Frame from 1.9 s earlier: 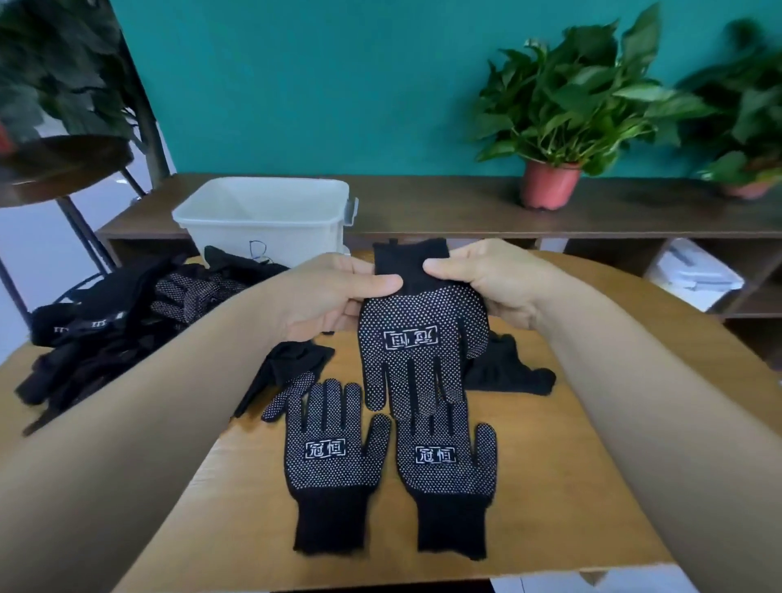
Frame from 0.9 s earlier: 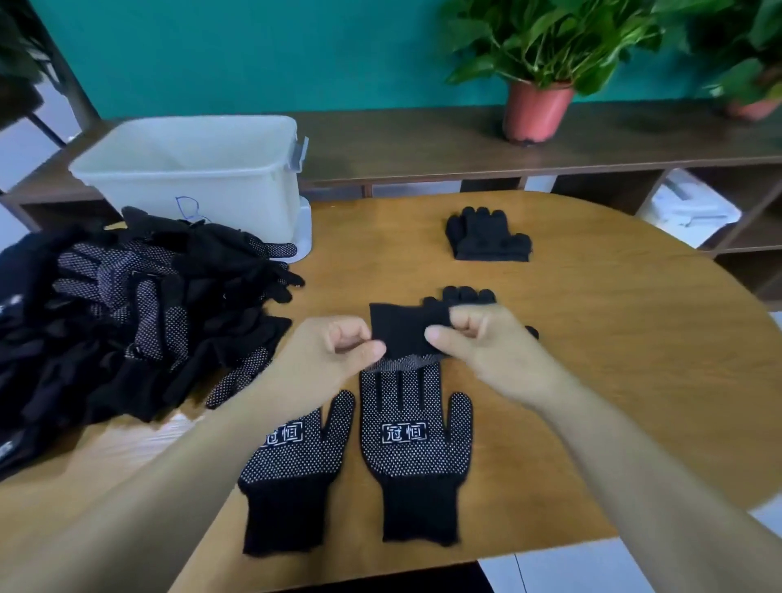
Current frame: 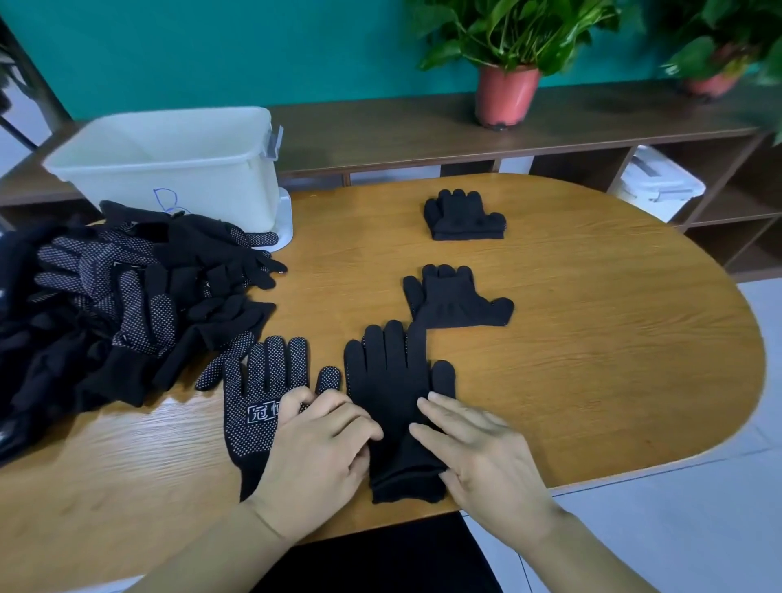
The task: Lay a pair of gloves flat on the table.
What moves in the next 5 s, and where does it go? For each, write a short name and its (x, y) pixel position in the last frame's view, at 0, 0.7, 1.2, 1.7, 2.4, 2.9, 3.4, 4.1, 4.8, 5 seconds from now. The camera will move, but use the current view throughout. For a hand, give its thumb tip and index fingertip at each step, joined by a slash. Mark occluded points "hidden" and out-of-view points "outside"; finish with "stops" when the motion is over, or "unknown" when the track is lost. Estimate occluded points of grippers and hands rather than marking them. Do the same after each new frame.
black dotted work glove: (396, 401) (390, 403) (390, 413) (390, 413) (390, 413) (398, 407) (394, 385) (391, 382) (400, 374) (394, 368)
left hand: (361, 438)/(377, 439) (359, 441)/(373, 447) (342, 390)/(361, 371) (390, 403)/(354, 327) (398, 464)/(393, 429) (404, 472)/(397, 461) (389, 411)/(381, 363) (331, 372)/(320, 337) (382, 414)/(364, 387) (380, 400)/(366, 384)
right hand: (456, 481)/(415, 436) (453, 448)/(409, 437) (452, 398)/(420, 377) (381, 376)/(394, 328) (428, 410)/(424, 368) (413, 476)/(408, 411) (427, 401)/(428, 408) (442, 382)/(442, 344) (411, 419)/(430, 367) (411, 407)/(412, 365)

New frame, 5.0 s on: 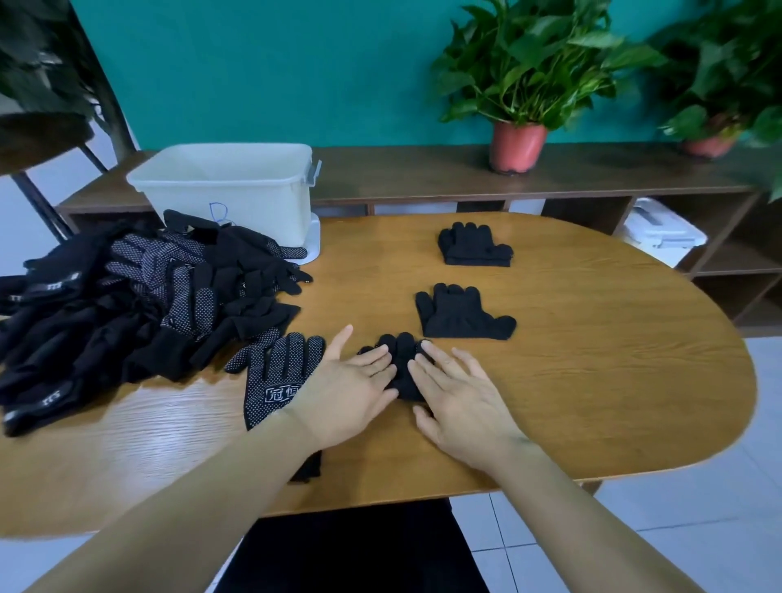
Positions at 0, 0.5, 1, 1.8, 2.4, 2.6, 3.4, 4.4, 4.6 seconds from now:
black dotted work glove: (403, 367) (408, 365) (436, 279) (459, 274) (462, 305) (462, 306) (420, 274) (456, 233) (473, 230)
folded pair of black gloves: (461, 314) (461, 314) (461, 314) (461, 314) (461, 314) (461, 314) (424, 290) (475, 248) (495, 244)
folded pair of black gloves: (473, 246) (473, 246) (473, 246) (473, 246) (473, 246) (473, 246) (473, 246) (512, 232) (531, 230)
left hand: (388, 393)/(376, 383) (360, 403)/(383, 360) (393, 286)/(420, 242) (434, 267)/(453, 238) (450, 324)/(450, 294) (447, 327)/(447, 302) (403, 307)/(409, 282) (459, 252)/(465, 231) (483, 248)/(484, 228)
right hand: (416, 401)/(420, 366) (440, 389)/(424, 355) (473, 294)/(454, 262) (491, 281)/(474, 260) (487, 324)/(478, 294) (488, 324)/(477, 298) (446, 320)/(437, 294) (502, 247)/(502, 237) (523, 244)/(522, 235)

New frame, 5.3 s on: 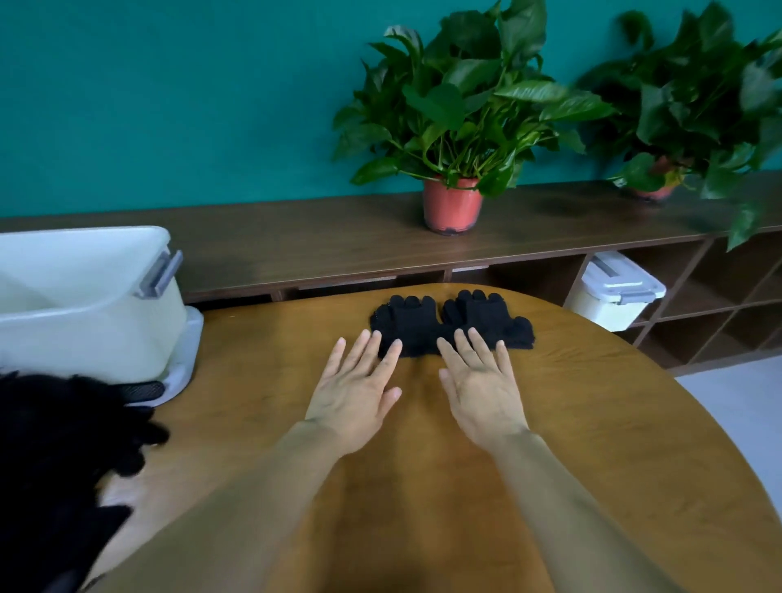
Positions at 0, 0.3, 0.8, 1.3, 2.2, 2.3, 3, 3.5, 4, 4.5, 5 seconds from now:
black dotted work glove: outside outside outside outside (286, 574) (305, 568) stops
black dotted work glove: hidden hidden outside outside outside outside outside outside hidden outside (257, 398)
left hand: (398, 379)/(396, 334) (309, 443)/(306, 377) outside/(26, 575) outside outside/(202, 505) outside/(129, 529) outside/(5, 551) outside outside (136, 489)/(151, 526) (267, 343)/(266, 377)
right hand: (443, 363)/(443, 330) (357, 408)/(360, 361) outside outside outside/(242, 478) outside/(178, 496) (104, 514)/(125, 490) (16, 487)/outside outside (196, 468)/(187, 504) (296, 342)/(296, 355)

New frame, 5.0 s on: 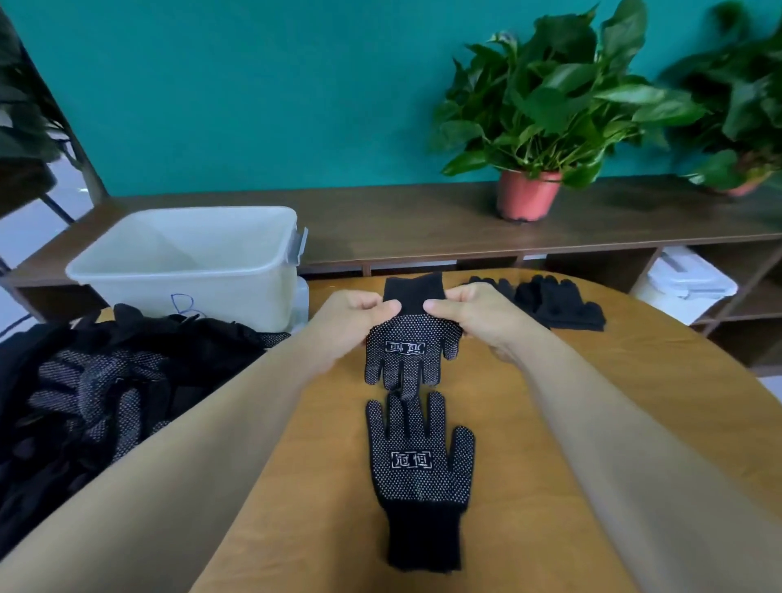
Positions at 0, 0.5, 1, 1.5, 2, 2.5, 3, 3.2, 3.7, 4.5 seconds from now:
black dotted work glove: (409, 340) (416, 318) (415, 363) (416, 430) (416, 458) (414, 459) (417, 468) stops
left hand: (401, 303)/(401, 329) (410, 283)/(411, 306) (404, 340)/(394, 362) (403, 482)/(407, 469) (388, 519)/(399, 503) (384, 503)/(398, 506) (375, 499)/(399, 492) (397, 426)/(402, 385) (397, 451)/(366, 394) (396, 562)/(388, 473)
right hand: (421, 304)/(419, 315) (431, 281)/(427, 290) (430, 346)/(436, 357) (446, 468)/(431, 453) (467, 526)/(431, 487) (469, 527)/(432, 490) (480, 516)/(443, 485) (443, 442)/(435, 402) (427, 451)/(443, 398) (469, 495)/(467, 444)

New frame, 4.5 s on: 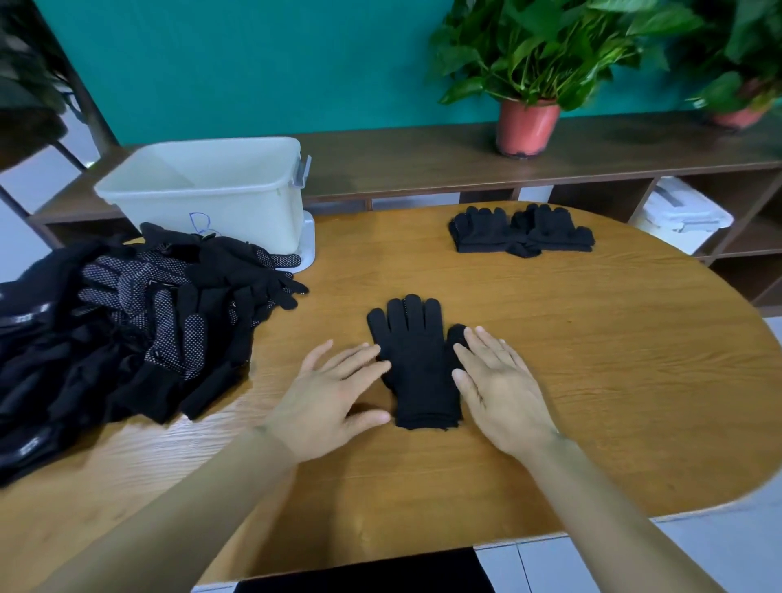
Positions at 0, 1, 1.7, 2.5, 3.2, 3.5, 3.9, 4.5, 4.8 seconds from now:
black dotted work glove: (418, 362) (407, 339) (406, 333) (422, 273) (415, 278) stops
black dotted work glove: hidden (173, 348) (173, 348) (173, 348) (173, 348) (173, 348) (173, 348) (161, 342) (137, 298)
left hand: (394, 410)/(388, 356) (394, 353)/(386, 331) (405, 378)/(400, 337) (419, 301)/(420, 270) (220, 343)/(222, 308) (128, 349)/(139, 317) (121, 387)/(142, 350) (145, 365)/(152, 354) (106, 278)/(138, 268)
right hand: (456, 364)/(457, 335) (431, 343)/(437, 324) (439, 364)/(421, 346) (449, 303)/(435, 284) (335, 327)/(316, 301) (216, 357)/(205, 344) (208, 399)/(217, 391) (165, 380)/(180, 343) (133, 266)/(160, 276)

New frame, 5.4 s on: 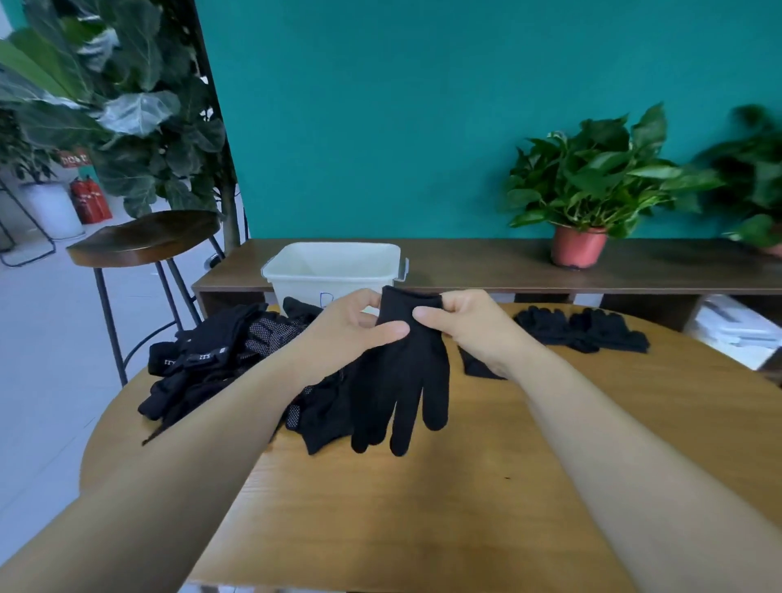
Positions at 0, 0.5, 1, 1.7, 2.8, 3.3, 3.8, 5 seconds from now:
black dotted work glove: (401, 367) (441, 378) (472, 365) (457, 469) stops
black dotted work glove: (323, 413) (323, 413) (323, 413) (323, 413) (323, 413) (323, 413) (323, 398) (384, 364)
left hand: (402, 321)/(395, 319) (451, 348)/(460, 356) (453, 380)/(466, 373) (425, 445)/(443, 416) (444, 473)/(436, 412) (342, 440)/(338, 413) (310, 436)/(317, 428) (381, 320)/(380, 353)
right hand: (414, 312)/(411, 324) (471, 326)/(479, 344) (491, 362)/(487, 368) (496, 471)/(468, 448) (444, 450)/(445, 411) (381, 436)/(378, 420) (349, 431)/(346, 432) (394, 319)/(392, 342)

